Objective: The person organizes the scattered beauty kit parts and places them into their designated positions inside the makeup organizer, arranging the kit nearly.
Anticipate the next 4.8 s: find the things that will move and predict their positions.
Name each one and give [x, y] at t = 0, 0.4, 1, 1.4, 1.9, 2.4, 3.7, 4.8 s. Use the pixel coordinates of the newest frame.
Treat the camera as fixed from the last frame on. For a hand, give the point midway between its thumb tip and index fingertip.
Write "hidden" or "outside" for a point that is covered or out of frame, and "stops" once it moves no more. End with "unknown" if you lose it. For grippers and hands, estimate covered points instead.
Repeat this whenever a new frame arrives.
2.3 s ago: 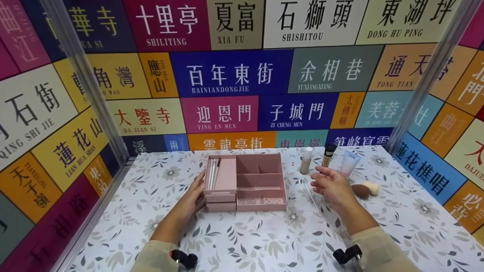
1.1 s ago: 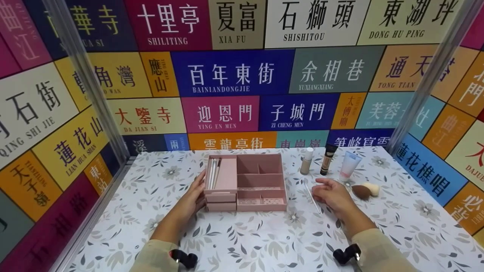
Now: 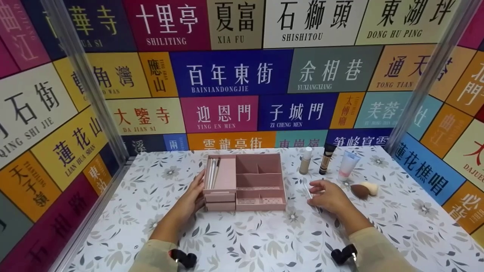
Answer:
white makeup pencil: [312, 196] [312, 196] [313, 192] [311, 186] [307, 182] [301, 178] [250, 172] [227, 171]
right hand: [313, 189] [314, 189] [317, 184] [315, 179] [312, 174] [306, 171] [253, 166] [231, 162]

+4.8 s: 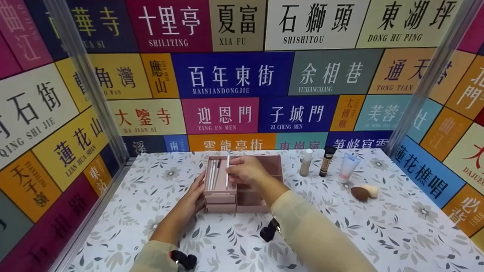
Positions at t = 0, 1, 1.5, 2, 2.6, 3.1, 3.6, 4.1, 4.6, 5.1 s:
right hand: [231, 164] [239, 164] [272, 171] [300, 172] [338, 173] [364, 176] [372, 179] [371, 184] [368, 187] [367, 188]

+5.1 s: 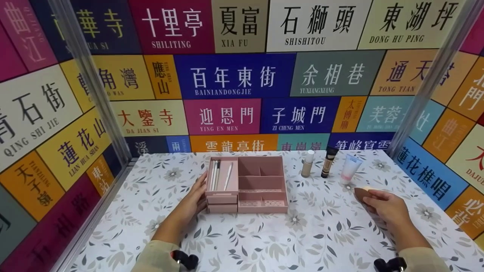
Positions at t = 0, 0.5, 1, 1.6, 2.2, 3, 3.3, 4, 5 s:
brown makeup sponge: [362, 195] [361, 195] [361, 195] [351, 190] [314, 187] [267, 189] [254, 190] [251, 196] [249, 201]
right hand: [369, 190] [369, 191] [368, 188] [356, 184] [323, 181] [276, 184] [264, 186] [259, 193] [258, 195]

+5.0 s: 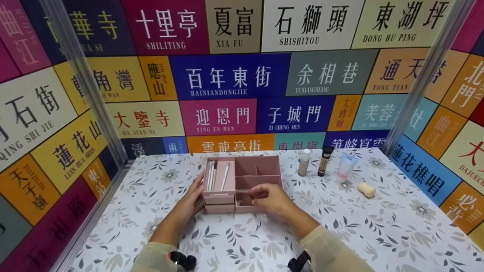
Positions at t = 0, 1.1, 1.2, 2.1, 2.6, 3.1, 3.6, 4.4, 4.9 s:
cream makeup sponge: [366, 190] [366, 190] [366, 190] [366, 190] [366, 190] [365, 189] [364, 188] [344, 180] [320, 177]
right hand: [256, 194] [310, 172] [316, 171] [366, 172] [377, 177] [374, 183] [373, 180] [351, 171] [329, 170]

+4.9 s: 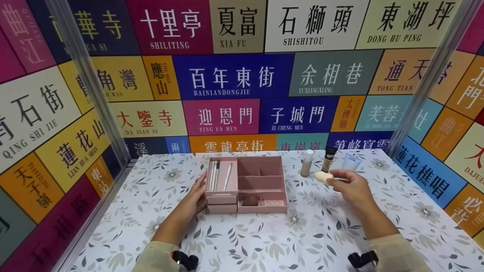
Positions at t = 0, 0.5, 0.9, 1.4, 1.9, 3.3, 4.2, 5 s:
cream makeup sponge: [323, 178] [302, 178] [286, 179] [278, 182] [275, 190] [276, 201] stops
right hand: [332, 171] [311, 173] [296, 174] [287, 178] [285, 185] [282, 196] [300, 177] [353, 151]

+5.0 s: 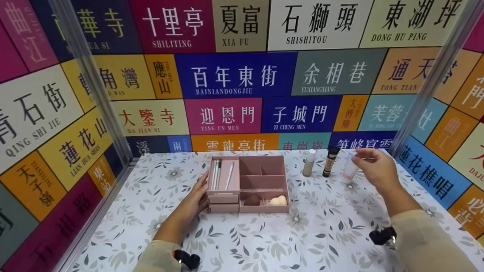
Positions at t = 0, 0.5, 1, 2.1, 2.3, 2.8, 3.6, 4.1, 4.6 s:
light blue and pink cosmetic tube: [350, 168] [350, 168] [351, 167] [337, 171] [330, 170] [299, 166] [262, 162] [252, 158] [247, 165]
right hand: [356, 151] [365, 152] [362, 156] [348, 158] [340, 157] [311, 151] [273, 148] [262, 144] [255, 155]

